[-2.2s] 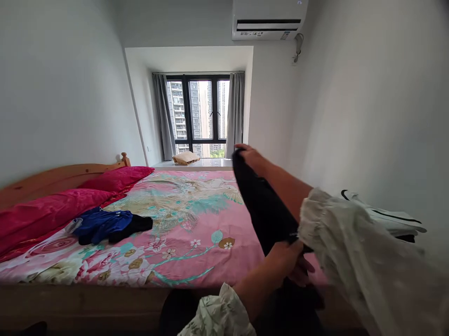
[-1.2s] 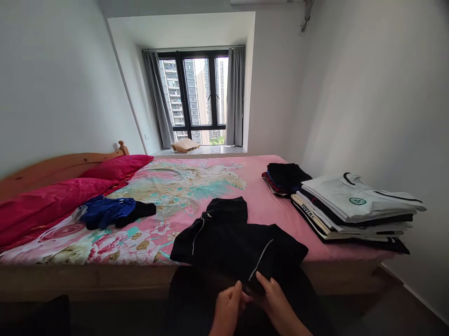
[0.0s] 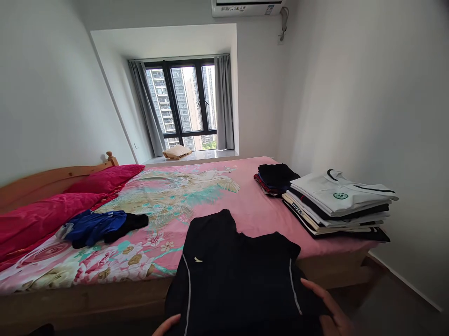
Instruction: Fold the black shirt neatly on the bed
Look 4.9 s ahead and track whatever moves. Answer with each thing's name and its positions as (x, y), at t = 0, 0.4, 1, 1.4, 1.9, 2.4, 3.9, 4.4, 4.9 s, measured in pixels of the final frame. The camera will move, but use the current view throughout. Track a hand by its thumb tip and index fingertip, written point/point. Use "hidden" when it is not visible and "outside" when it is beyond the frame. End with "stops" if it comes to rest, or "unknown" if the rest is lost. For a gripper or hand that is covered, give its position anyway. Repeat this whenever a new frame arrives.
black garment with white piping: (239, 275) (238, 265) (237, 242) (228, 177) (229, 227) (228, 226) (230, 230) (231, 235) (231, 237)

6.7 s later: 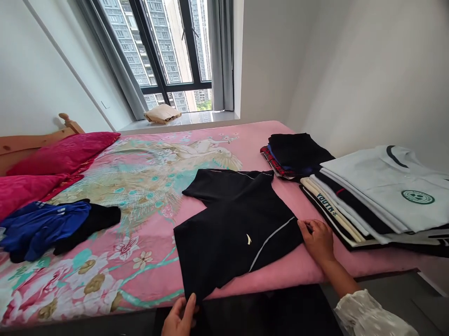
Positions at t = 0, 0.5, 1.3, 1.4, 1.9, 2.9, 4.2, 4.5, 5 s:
black garment with white piping: (233, 222) (235, 225) (235, 226) (236, 226) (236, 226) (234, 229) (230, 231) stops
right hand: (299, 222)/(301, 224) (300, 225)/(302, 229) (304, 230)/(305, 234) (305, 230)/(305, 235) (304, 230)/(307, 235) (304, 227)/(305, 224) (313, 224)/(309, 221) (250, 237)/(243, 229) (266, 217)/(261, 210)

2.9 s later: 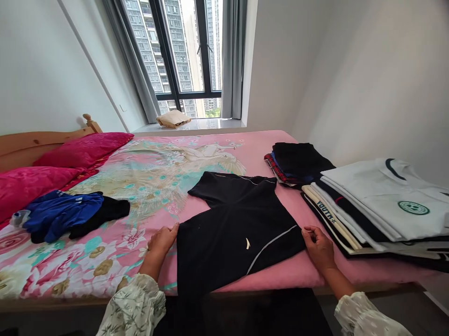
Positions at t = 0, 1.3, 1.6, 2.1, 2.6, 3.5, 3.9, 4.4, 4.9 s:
left hand: (178, 225)/(173, 235) (179, 238)/(185, 228) (204, 237)/(204, 226) unknown
right hand: (303, 231)/(305, 229) (312, 227)/(308, 225) (250, 234)/(244, 226) (266, 219)/(262, 212) (271, 224)/(269, 212) stops

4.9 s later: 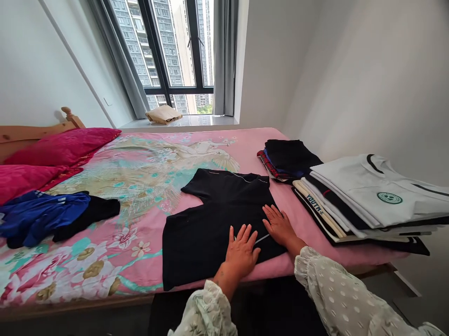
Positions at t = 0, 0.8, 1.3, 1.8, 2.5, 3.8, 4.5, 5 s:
left hand: (261, 248)/(260, 231) (209, 234)/(210, 222) (187, 235)/(182, 221) (186, 234)/(181, 221) (186, 234)/(180, 221) (180, 237)/(175, 225) (181, 259)/(185, 241) (193, 244)/(190, 228)
right hand: (265, 220)/(263, 208) (264, 219)/(262, 207) (255, 214)/(256, 204) (254, 219)/(255, 208) (277, 211)/(278, 215) (261, 224)/(262, 211) (262, 225)/(263, 212) unknown

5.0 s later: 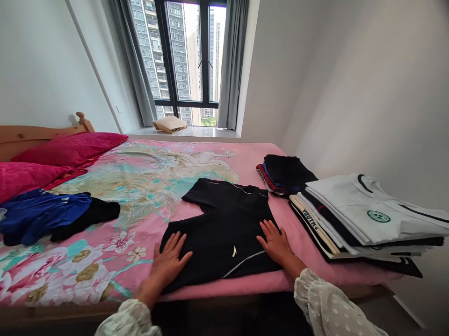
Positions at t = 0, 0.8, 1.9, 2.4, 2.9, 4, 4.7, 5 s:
black garment with white piping: (226, 229) (227, 229) (229, 251) (228, 251) (227, 252) (224, 248) (224, 248) (223, 243)
left hand: (192, 252)/(189, 236) (198, 223)/(195, 221) (192, 217)/(188, 225) (174, 218)/(173, 219) (182, 226)/(184, 222) (189, 223)/(189, 218) (197, 201)/(192, 193) (195, 195)/(192, 197)

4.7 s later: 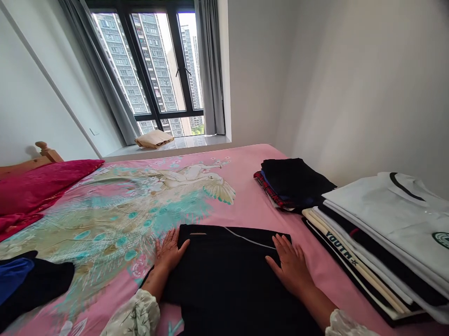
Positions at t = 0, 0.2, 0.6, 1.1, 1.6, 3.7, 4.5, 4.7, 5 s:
black garment with white piping: (228, 289) (227, 289) (228, 289) (227, 288) (228, 288) (203, 310) (200, 322) stops
left hand: (185, 239)/(177, 228) (181, 231)/(177, 233) (187, 238)/(185, 233) (201, 232)/(203, 228) (185, 230)/(176, 224) unknown
right hand: (268, 257)/(273, 238) (268, 256)/(274, 239) (268, 256)/(274, 238) (269, 256)/(273, 238) (268, 255)/(273, 238) (296, 256)/(295, 240) (302, 314)/(293, 301) (300, 326)/(281, 318) (300, 320)/(284, 319)

